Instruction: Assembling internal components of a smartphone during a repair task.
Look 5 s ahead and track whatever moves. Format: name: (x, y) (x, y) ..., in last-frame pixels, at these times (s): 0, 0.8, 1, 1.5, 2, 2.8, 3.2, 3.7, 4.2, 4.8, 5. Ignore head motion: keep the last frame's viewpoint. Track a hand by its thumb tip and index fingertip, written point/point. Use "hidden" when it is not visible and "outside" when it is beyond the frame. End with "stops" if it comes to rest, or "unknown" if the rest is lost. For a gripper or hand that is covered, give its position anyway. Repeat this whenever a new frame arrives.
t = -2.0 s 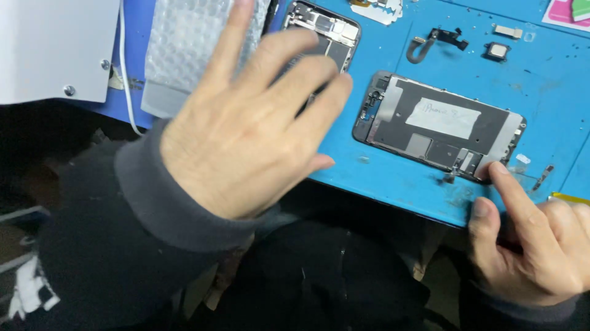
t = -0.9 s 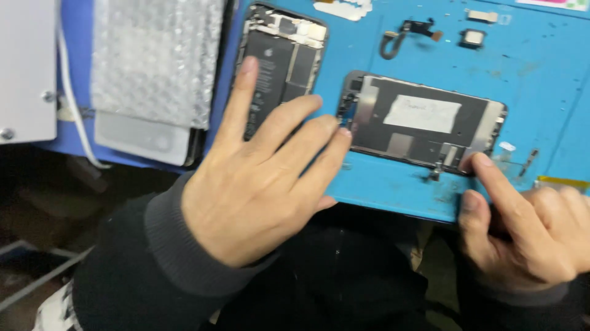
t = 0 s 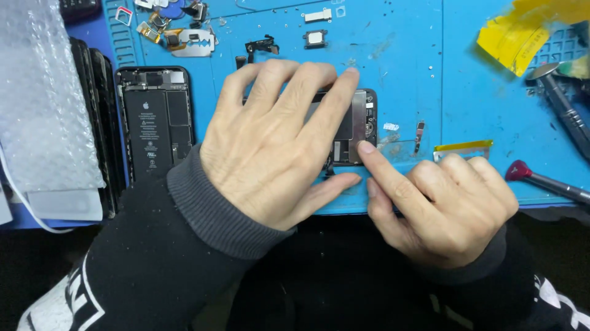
left hand: (346, 179)/(348, 72) (344, 166)/(353, 100) (346, 166)/(349, 111) (343, 169)/(345, 107) (346, 165)/(346, 110) (337, 170)/(346, 101) (339, 179)/(348, 105) (340, 156)/(343, 109) (341, 169)/(341, 104) (338, 168)/(338, 95) (337, 167)/(338, 99)
right hand: (380, 175)/(366, 143) (389, 181)/(363, 146) (390, 181)/(363, 148) (390, 181)/(362, 149) (389, 182)/(360, 150) (380, 177)/(364, 158) (378, 179)/(366, 159) (387, 195)/(363, 166) (387, 192)/(362, 165) (385, 189)/(360, 164) (374, 181)/(364, 155)

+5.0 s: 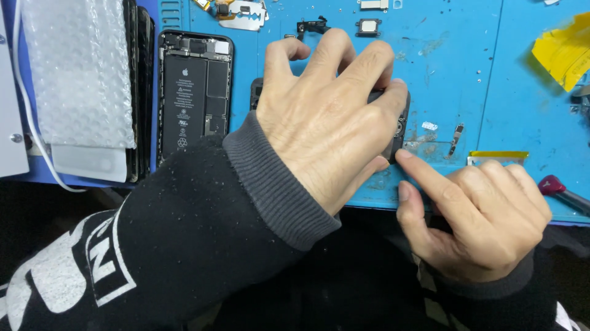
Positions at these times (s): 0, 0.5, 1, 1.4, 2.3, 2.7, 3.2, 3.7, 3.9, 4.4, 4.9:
metal display backplate with tape label: (332, 123) (334, 125) (330, 125) (332, 125) (325, 123) (324, 125) (312, 126) (307, 128) (328, 124) (317, 124) (319, 123)
black phone display assembly: (329, 122) (331, 124) (327, 124) (329, 125) (325, 124) (324, 125) (318, 128) (315, 127) stops
left hand: (374, 161)/(389, 91) (377, 165)/(392, 95) (370, 145)/(385, 100) (379, 161)/(401, 90) (372, 196)/(374, 144) (353, 180)/(369, 143) (337, 230)/(326, 129) (303, 232)/(296, 136) (278, 210)/(277, 151) (302, 194)/(298, 166) (318, 203)/(307, 164)
right hand: (409, 180)/(405, 151) (396, 175)/(395, 142) (393, 180)/(389, 146) (388, 180)/(389, 142) (396, 182)/(389, 144) (400, 185)/(385, 143) (399, 185)/(386, 146) (392, 188)/(382, 144) (398, 188)/(384, 144) (395, 188)/(383, 144) (394, 184)/(382, 141)

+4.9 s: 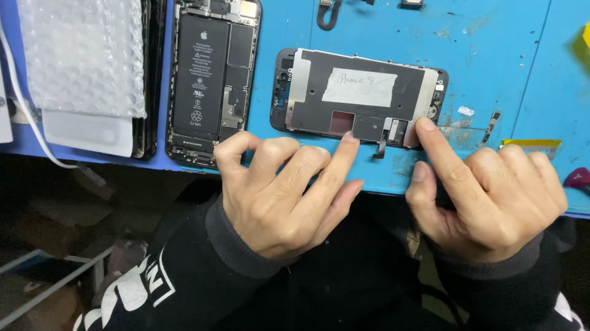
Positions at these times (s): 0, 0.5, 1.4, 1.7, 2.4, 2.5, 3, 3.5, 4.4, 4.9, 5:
left hand: (356, 183)/(352, 140) (358, 186)/(366, 160) (356, 183)/(364, 168) (376, 195)/(375, 136) (374, 196)/(382, 128) (375, 199)/(382, 130) (382, 187)/(379, 128) (356, 205)/(379, 126) (366, 166)/(391, 128) (374, 166)/(392, 130) (374, 167)/(391, 130)

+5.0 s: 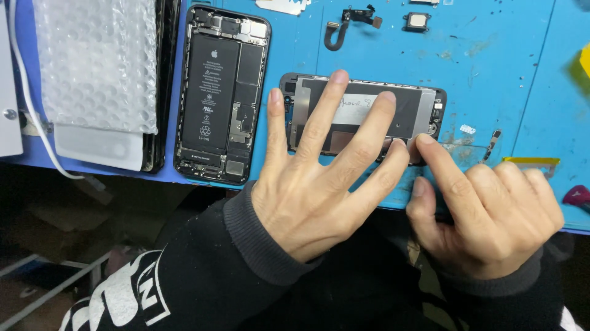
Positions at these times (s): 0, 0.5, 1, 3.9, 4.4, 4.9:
metal display backplate with tape label: (362, 120) (362, 120) (358, 120) (424, 121) (305, 107) (350, 114)
black phone display assembly: (360, 120) (360, 120) (360, 120) (399, 118) (249, 101) (309, 110)
left hand: (380, 178)/(397, 142) (382, 182)/(398, 146) (385, 183)/(395, 146) (423, 270)/(415, 248) unknown
right hand: (430, 177)/(426, 136) (428, 171)/(426, 135) (416, 181)/(416, 134) (379, 180)/(353, 92) (314, 165)/(286, 96) (331, 186)/(301, 89)

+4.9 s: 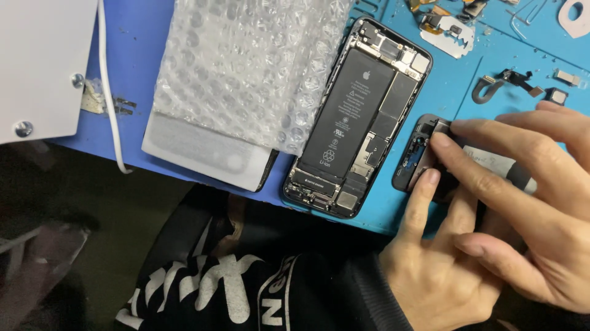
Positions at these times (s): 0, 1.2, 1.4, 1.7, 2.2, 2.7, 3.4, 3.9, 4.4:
metal display backplate with tape label: (479, 173) (474, 167) (486, 169) (485, 169) (483, 174) (478, 179) (470, 184) (496, 180) (492, 178)
black phone display assembly: (475, 171) (470, 167) (483, 168) (486, 170) (497, 176) (495, 179) (487, 184) (515, 182) (504, 180)
left hand: (513, 256)/(507, 205) (506, 250)/(501, 216) (508, 243)/(512, 215) (519, 245)/(523, 215) (512, 244)/(522, 217) (506, 242)/(524, 220) (517, 247)/(501, 240) (516, 240)/(532, 223) (516, 238)/(520, 219)

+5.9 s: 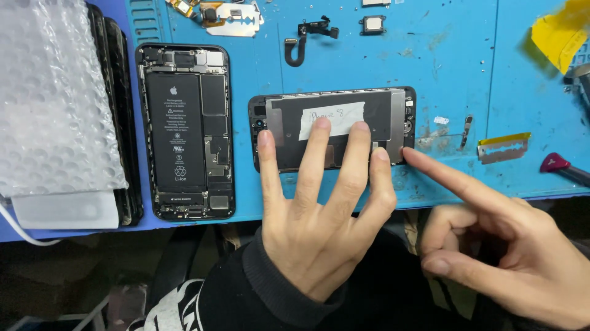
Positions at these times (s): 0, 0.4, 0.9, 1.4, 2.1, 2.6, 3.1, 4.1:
left hand: (374, 185)/(375, 157) (374, 185)/(376, 155) (373, 187)/(375, 155) (387, 205)/(378, 151) (391, 206)/(381, 156) (387, 212)/(379, 156) (391, 202)/(371, 154) (392, 205)/(374, 168)
right hand: (433, 264)/(416, 164) (461, 238)/(421, 162) (475, 271)/(421, 163) (517, 245)/(422, 159) (462, 201)/(412, 149) (408, 169)/(449, 49) (399, 165)/(424, 59) (398, 167)/(412, 75)

